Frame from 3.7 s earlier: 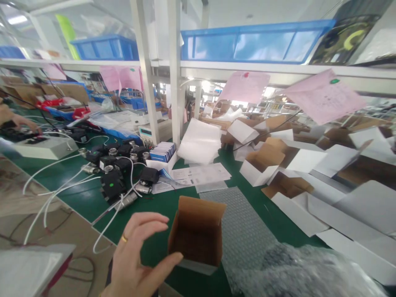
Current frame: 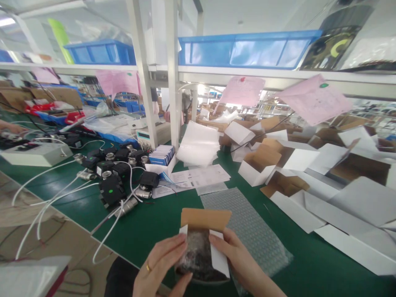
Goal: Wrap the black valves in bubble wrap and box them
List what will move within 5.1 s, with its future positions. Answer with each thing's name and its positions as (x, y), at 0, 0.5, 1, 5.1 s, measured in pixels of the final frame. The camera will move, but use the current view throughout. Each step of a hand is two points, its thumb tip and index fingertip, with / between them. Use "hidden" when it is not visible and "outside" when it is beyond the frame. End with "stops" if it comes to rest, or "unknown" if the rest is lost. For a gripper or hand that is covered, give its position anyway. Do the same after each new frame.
small white cardboard box: (203, 249) (204, 254) (203, 270) hidden
black valve with white cable: (148, 181) (148, 181) (148, 181) (150, 196)
left hand: (179, 264)/(181, 245) (199, 281)/(197, 266) unknown
right hand: (213, 234)/(203, 226) (206, 263)/(198, 244) outside/(195, 261) unknown

